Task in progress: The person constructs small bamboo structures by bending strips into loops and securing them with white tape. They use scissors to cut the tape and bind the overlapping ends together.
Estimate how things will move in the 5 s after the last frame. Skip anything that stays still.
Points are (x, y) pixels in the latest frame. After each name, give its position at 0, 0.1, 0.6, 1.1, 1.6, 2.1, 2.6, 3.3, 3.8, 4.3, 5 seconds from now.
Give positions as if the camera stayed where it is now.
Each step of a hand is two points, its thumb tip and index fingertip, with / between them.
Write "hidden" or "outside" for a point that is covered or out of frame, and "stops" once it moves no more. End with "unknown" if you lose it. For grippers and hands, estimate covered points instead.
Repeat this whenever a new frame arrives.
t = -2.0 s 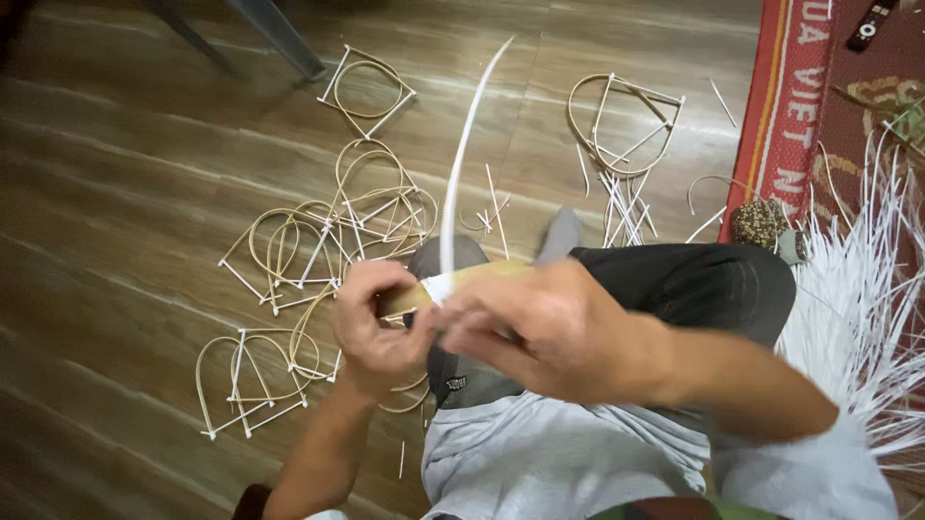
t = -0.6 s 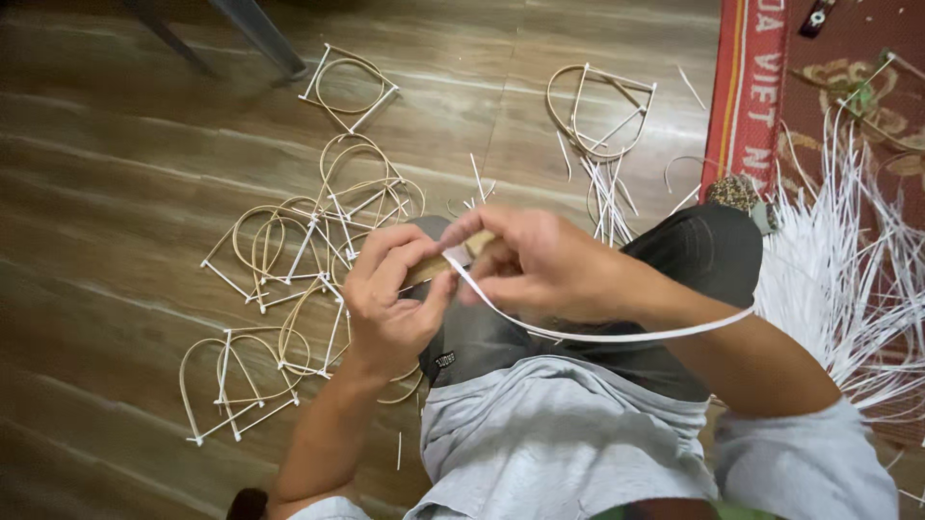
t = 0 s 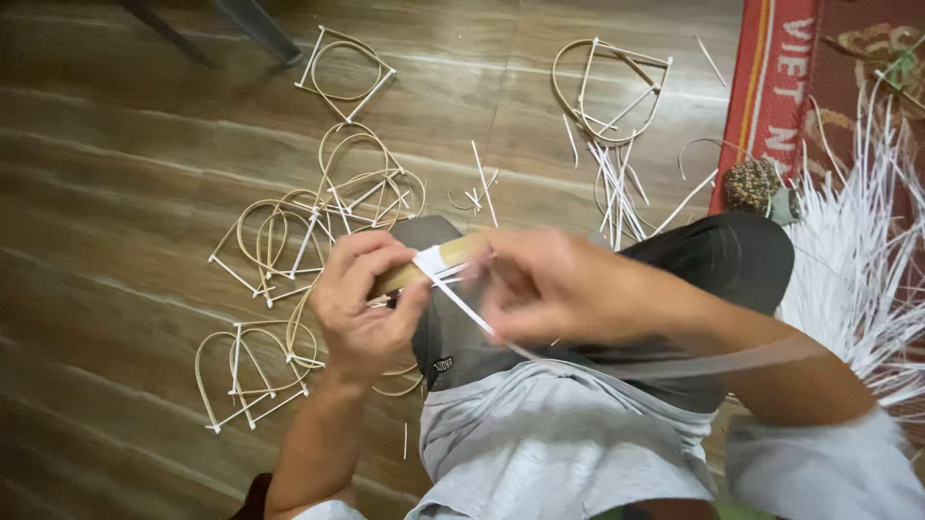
bamboo loop frame with white binding: (431, 264) (424, 257) (441, 257) (455, 260) (462, 259) (466, 260) stops
long white binding strip: (520, 351) (553, 358) (556, 339) (572, 329) (591, 367) (613, 397) (618, 401) (624, 394) (622, 386) (627, 391) (622, 395)
left hand: (424, 275)/(406, 252) (409, 272)/(388, 250) (433, 266)/(411, 244) (450, 274)/(431, 248) (456, 275)/(438, 248) stops
right hand: (503, 334)/(481, 293) (558, 367)/(539, 338) (563, 359)/(552, 342) (509, 298)/(496, 280) (497, 285)/(497, 272) (494, 286)/(487, 269) (490, 290)/(489, 274) (496, 287)/(489, 276) (490, 278)/(486, 267) (492, 296)/(489, 275) (487, 294)/(487, 274)

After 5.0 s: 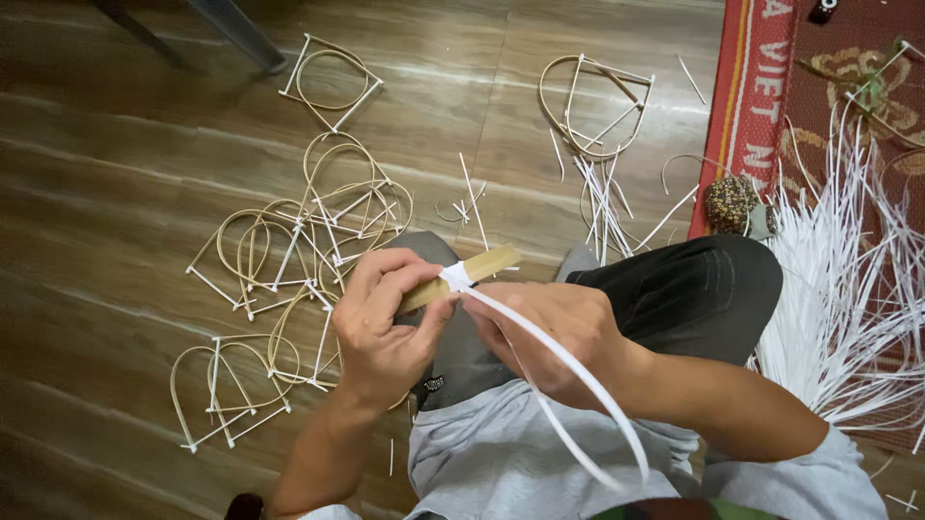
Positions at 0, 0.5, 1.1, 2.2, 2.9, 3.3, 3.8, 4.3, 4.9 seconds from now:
bamboo loop frame with white binding: (457, 279) (463, 284) (463, 282) (461, 283) (464, 287) (464, 287) (462, 286) (461, 290) (469, 297)
long white binding strip: (611, 407) (609, 414) (607, 412) (642, 394) (619, 412) (621, 415) (631, 407) (556, 420) (545, 404)
left hand: (449, 294)/(431, 268) (454, 301)/(438, 273) (456, 302)/(440, 276) (452, 302)/(437, 275) (458, 306)/(442, 279) (458, 310)/(442, 281) (455, 307)/(441, 281) (458, 312)/(441, 283) (457, 318)/(443, 290)
right hand: (475, 310)/(476, 291) (479, 314)/(479, 297) (480, 309)/(478, 292) (479, 320)/(478, 298) (489, 322)/(484, 309) (480, 321)/(480, 304) (479, 320)/(480, 308) (470, 296)/(467, 262) (524, 241)/(486, 210)

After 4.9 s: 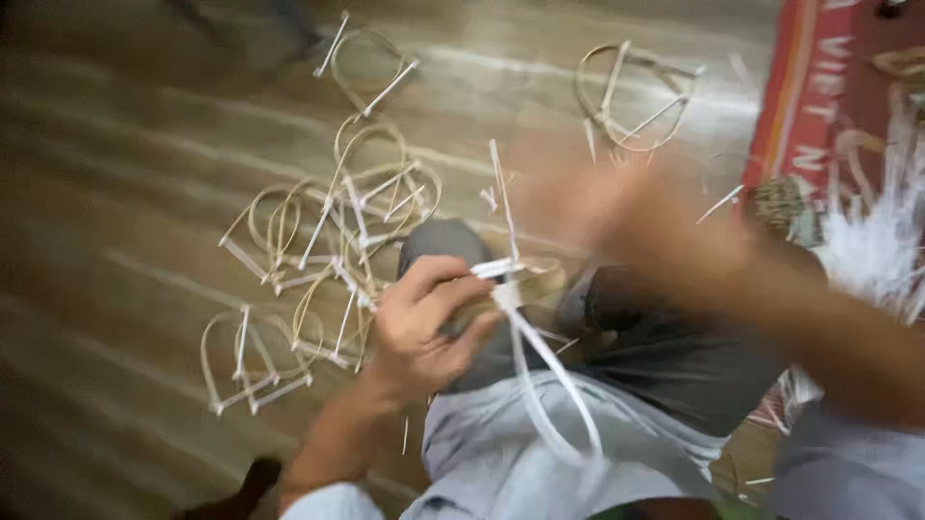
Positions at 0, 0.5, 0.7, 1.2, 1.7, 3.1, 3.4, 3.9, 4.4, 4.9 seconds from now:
bamboo loop frame with white binding: (504, 289) (485, 294) (490, 288) (485, 293) (478, 288) (458, 276) (464, 276) (464, 275) (460, 266) (477, 285)
long white binding strip: (575, 404) (508, 309) (498, 224) (492, 220) (473, 224) (533, 364) (614, 347) (581, 422) (493, 302) (468, 298)
left hand: (490, 309)/(478, 280) (495, 308)/(481, 277) (481, 309)/(470, 280) (476, 312)/(465, 292) (468, 305)/(455, 289) (420, 289)/(430, 268) (429, 294)/(442, 274) (433, 290)/(442, 267) (457, 275)/(439, 255) (486, 296)/(466, 272)
right hand: (565, 236)/(529, 201) (513, 297)/(493, 277) (521, 321)/(499, 306) (515, 326)/(507, 316) (526, 275)/(521, 243) (526, 347)/(511, 334) (535, 331)/(529, 312) (491, 311)/(481, 303) (533, 359)/(509, 333) (466, 256)/(459, 246)

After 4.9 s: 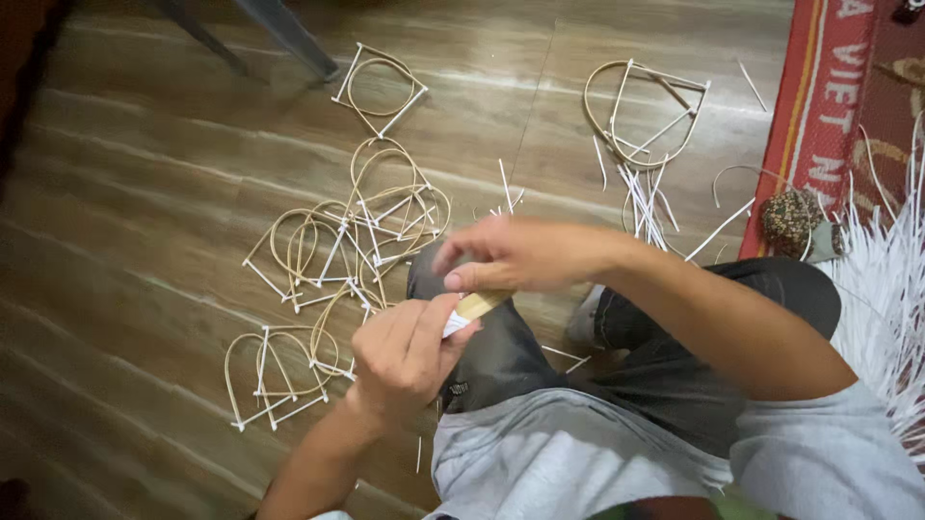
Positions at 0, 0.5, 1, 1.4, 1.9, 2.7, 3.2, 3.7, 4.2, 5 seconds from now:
bamboo loop frame with white binding: (462, 311) (457, 302) (447, 326) (447, 325) (447, 324) (446, 328) (422, 310) (414, 314) (409, 316) (402, 318)
long white binding strip: (452, 324) (386, 413) (410, 436) (409, 439) (404, 439) (404, 437) (338, 441) (308, 307) (308, 397) (293, 468)
left hand: (471, 320)/(448, 298) (463, 314)/(438, 286) (452, 345)/(446, 337) (461, 358)/(448, 351) (461, 357)/(448, 350) (462, 357)/(444, 351) (383, 410)/(367, 388) (378, 359)/(366, 352) (386, 349)/(360, 349) (397, 347)/(390, 350)
right hand: (450, 284)/(446, 273) (440, 435)/(414, 412) (470, 338)/(447, 309) (476, 340)/(452, 321) (476, 339)/(453, 312) (475, 340)/(453, 320) (451, 309)/(431, 296) (440, 310)/(420, 299) (435, 313)/(417, 303) (427, 327)/(407, 313)

